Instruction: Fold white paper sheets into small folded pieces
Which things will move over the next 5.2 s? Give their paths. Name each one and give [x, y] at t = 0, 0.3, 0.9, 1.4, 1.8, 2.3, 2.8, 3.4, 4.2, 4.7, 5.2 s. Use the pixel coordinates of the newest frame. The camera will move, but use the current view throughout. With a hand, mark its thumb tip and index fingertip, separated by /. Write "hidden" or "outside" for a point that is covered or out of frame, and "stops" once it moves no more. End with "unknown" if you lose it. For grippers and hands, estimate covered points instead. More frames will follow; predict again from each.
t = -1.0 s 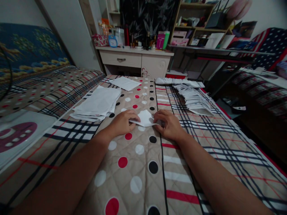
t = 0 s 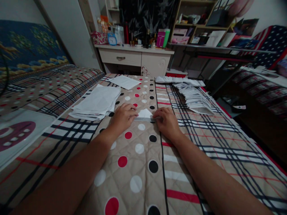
white folded paper with a grey band: [145, 116] [146, 116] [145, 118] [146, 118] [148, 117] [130, 122] [136, 131] [134, 122] [135, 122] [150, 117] [148, 118]
left hand: [135, 116]/[139, 115] [140, 122]/[142, 116] [145, 118]/[143, 118] [143, 113]/[144, 114] [139, 110]/[138, 114] [124, 99]/[123, 107] [133, 103]/[132, 110] [133, 105]/[129, 114] [132, 103]/[130, 114] [143, 117]/[154, 111] [141, 121]/[147, 118]
right hand: [159, 120]/[153, 118] [157, 123]/[152, 117] [149, 117]/[146, 119] [158, 109]/[158, 113] [164, 107]/[164, 114] [141, 130]/[149, 134] [133, 128]/[137, 133] [132, 132]/[142, 139] [138, 124]/[140, 133] [151, 117]/[153, 121] [152, 118]/[153, 122]

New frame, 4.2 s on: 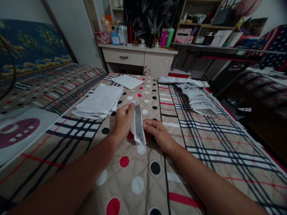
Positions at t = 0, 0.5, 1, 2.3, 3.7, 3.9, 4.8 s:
white folded paper with a grey band: [138, 122] [153, 117] [151, 118] [145, 118] [150, 122] [150, 123] [147, 124]
left hand: [135, 103]/[133, 114] [145, 117]/[157, 111] [143, 121]/[150, 118] [150, 122]/[146, 116] [148, 116]/[150, 117] [149, 118]/[151, 118] [150, 116]/[148, 116]
right hand: [140, 124]/[142, 134] [154, 117]/[156, 122] [155, 118]/[156, 122] [152, 115]/[153, 120] [151, 115]/[155, 122] [152, 116]/[154, 122] [152, 116]/[151, 120]

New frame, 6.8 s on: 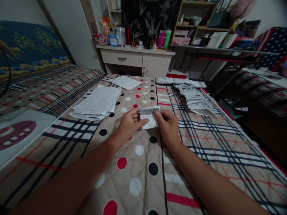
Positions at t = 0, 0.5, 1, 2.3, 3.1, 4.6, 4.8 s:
white folded paper with a grey band: [149, 118] [145, 115] [143, 119] [145, 126] [145, 125] [146, 121] [147, 122]
left hand: [150, 119]/[146, 112] [147, 117]/[143, 120] [141, 111]/[144, 113] [144, 115]/[146, 115] [147, 119]/[146, 114] [144, 127]/[145, 121] [145, 129]/[147, 122]
right hand: [154, 112]/[154, 117] [147, 120]/[149, 107] [150, 115]/[152, 115] [147, 117]/[152, 122] [151, 113]/[152, 120] [154, 125]/[150, 121] [154, 126]/[148, 120]

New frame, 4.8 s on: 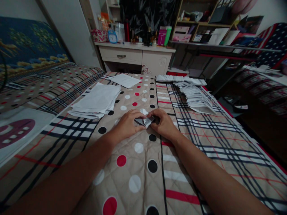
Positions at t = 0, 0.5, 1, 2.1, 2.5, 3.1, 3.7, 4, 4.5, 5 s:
white folded paper with a grey band: [146, 120] [145, 118] [145, 119] [144, 120] [143, 120] [143, 120] [140, 123] [145, 109] [143, 110] [143, 119]
left hand: [145, 127]/[146, 120] [144, 125]/[142, 125] [144, 128]/[146, 124] [140, 117]/[139, 119] [140, 116]/[136, 118] [140, 117]/[136, 115] [139, 112]/[139, 112] [140, 108]/[137, 102] [138, 112]/[138, 113] [135, 116]/[140, 120]
right hand: [153, 124]/[148, 118] [149, 121]/[149, 122] [152, 125]/[148, 123] [149, 116]/[150, 119] [147, 114]/[151, 117] [147, 116]/[150, 114] [142, 118]/[144, 116] [146, 111]/[151, 114] [148, 114]/[148, 111] [153, 120]/[145, 118]

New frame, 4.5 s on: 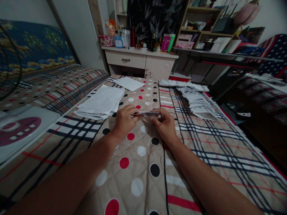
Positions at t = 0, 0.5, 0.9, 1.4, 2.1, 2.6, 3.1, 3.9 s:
white folded paper with a grey band: [147, 113] [146, 122] [145, 119] stops
left hand: [142, 115]/[141, 116] [138, 119]/[143, 123] [140, 125]/[143, 125] [141, 118]/[138, 120] [140, 119]/[137, 120] [140, 120]/[136, 117] [142, 122]/[137, 120] [147, 120]/[141, 119]
right hand: [151, 118]/[151, 114] [156, 123]/[148, 121] [149, 125]/[148, 126] [150, 119]/[152, 120] [149, 118]/[152, 121] [149, 118]/[152, 121] [149, 118]/[152, 120] [149, 115]/[151, 118]

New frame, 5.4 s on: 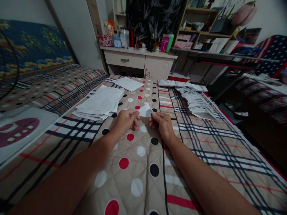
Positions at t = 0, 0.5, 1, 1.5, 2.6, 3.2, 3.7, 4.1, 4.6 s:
white folded paper with a grey band: [145, 111] [147, 112] [146, 114] [145, 117] [148, 116] [147, 119] [148, 115] [146, 119] [147, 116]
left hand: [139, 111]/[139, 119] [144, 114]/[141, 104] [142, 117]/[143, 110] [140, 118]/[144, 115] [143, 115]/[144, 111] [141, 112]/[143, 111] [143, 122]/[148, 116] [139, 123]/[145, 125] [145, 124]/[145, 121]
right hand: [151, 113]/[150, 121] [155, 112]/[158, 123] [146, 116]/[151, 122] [151, 118]/[148, 119] [153, 117]/[152, 121] [152, 116]/[154, 125] [154, 115]/[153, 124] [151, 118]/[148, 114] [152, 119]/[153, 120]

